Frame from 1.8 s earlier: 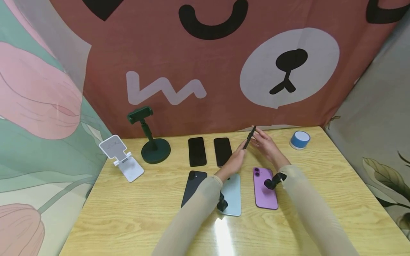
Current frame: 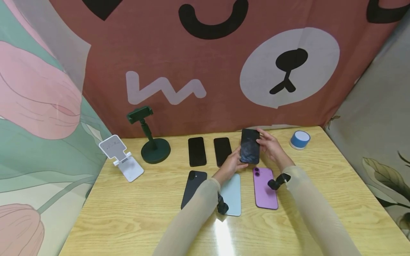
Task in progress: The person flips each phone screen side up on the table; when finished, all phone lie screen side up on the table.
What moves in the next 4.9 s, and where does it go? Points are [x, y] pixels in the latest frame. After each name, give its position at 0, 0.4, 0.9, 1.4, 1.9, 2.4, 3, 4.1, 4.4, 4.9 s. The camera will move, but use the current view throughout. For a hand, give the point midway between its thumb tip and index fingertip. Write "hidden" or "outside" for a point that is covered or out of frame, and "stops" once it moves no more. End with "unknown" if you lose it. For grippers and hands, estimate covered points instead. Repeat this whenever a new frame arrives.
left hand: [242, 151] [244, 151] [247, 151] [249, 150] [251, 151] unknown
right hand: [259, 134] [259, 134] [258, 135] [258, 136] [258, 137] [260, 139] [263, 141] [250, 150] [235, 158] [215, 170]

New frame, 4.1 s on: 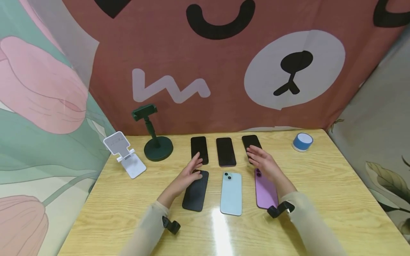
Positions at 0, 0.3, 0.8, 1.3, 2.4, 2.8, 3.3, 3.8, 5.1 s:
black phone: [196, 191] [196, 191] [196, 191] [196, 191] [196, 190] [197, 190] [198, 189] [199, 189] [199, 179]
left hand: [202, 163] [181, 171] [182, 187] [191, 197] [195, 197] [195, 198] [196, 197] [198, 199] [200, 188]
right hand: [252, 150] [238, 158] [218, 170] [209, 174] [204, 174] [206, 171] [209, 174] [208, 171] [208, 167]

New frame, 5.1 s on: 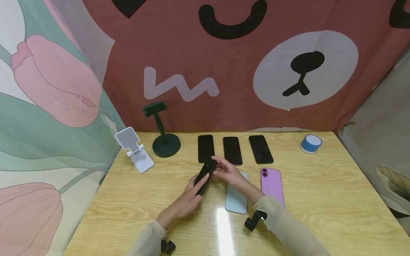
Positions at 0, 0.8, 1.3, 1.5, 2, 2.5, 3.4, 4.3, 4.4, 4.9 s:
left hand: [207, 185] [197, 174] [195, 173] [195, 174] [199, 182] [202, 187] [204, 189] [199, 189] stops
right hand: [214, 165] [215, 160] [215, 163] [217, 164] [217, 166] [218, 168] [217, 169] [216, 172] [216, 172] [221, 172]

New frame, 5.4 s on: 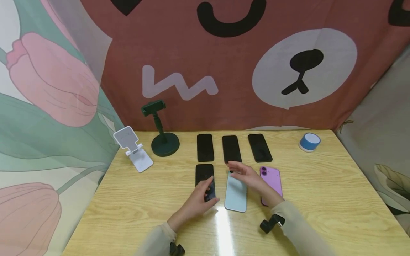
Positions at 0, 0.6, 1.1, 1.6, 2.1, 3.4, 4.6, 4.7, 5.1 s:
light blue phone: [236, 191] [236, 191] [238, 190] [238, 190] [238, 191] [237, 186] [236, 182] stops
left hand: [218, 188] [237, 200] [237, 197] [238, 199] [238, 199] [235, 192] [239, 192] stops
right hand: [232, 168] [244, 171] [246, 173] [243, 172] [245, 174] [247, 168] [247, 166] [246, 167] [244, 168]

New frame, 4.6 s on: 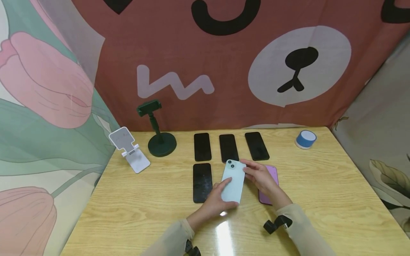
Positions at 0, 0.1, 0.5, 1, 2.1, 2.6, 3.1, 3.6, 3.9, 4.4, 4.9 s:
left hand: [237, 191] [237, 190] [237, 190] [237, 189] [230, 178] [231, 182] [232, 187] stops

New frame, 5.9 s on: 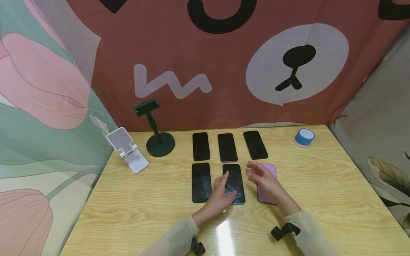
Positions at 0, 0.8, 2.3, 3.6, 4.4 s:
pink phone: [268, 183] [268, 183] [270, 184] [270, 178] [271, 174]
left hand: [234, 181] [268, 181] [271, 191] [269, 185] [270, 185]
right hand: [250, 168] [277, 164] [276, 169] [281, 162] [282, 156]

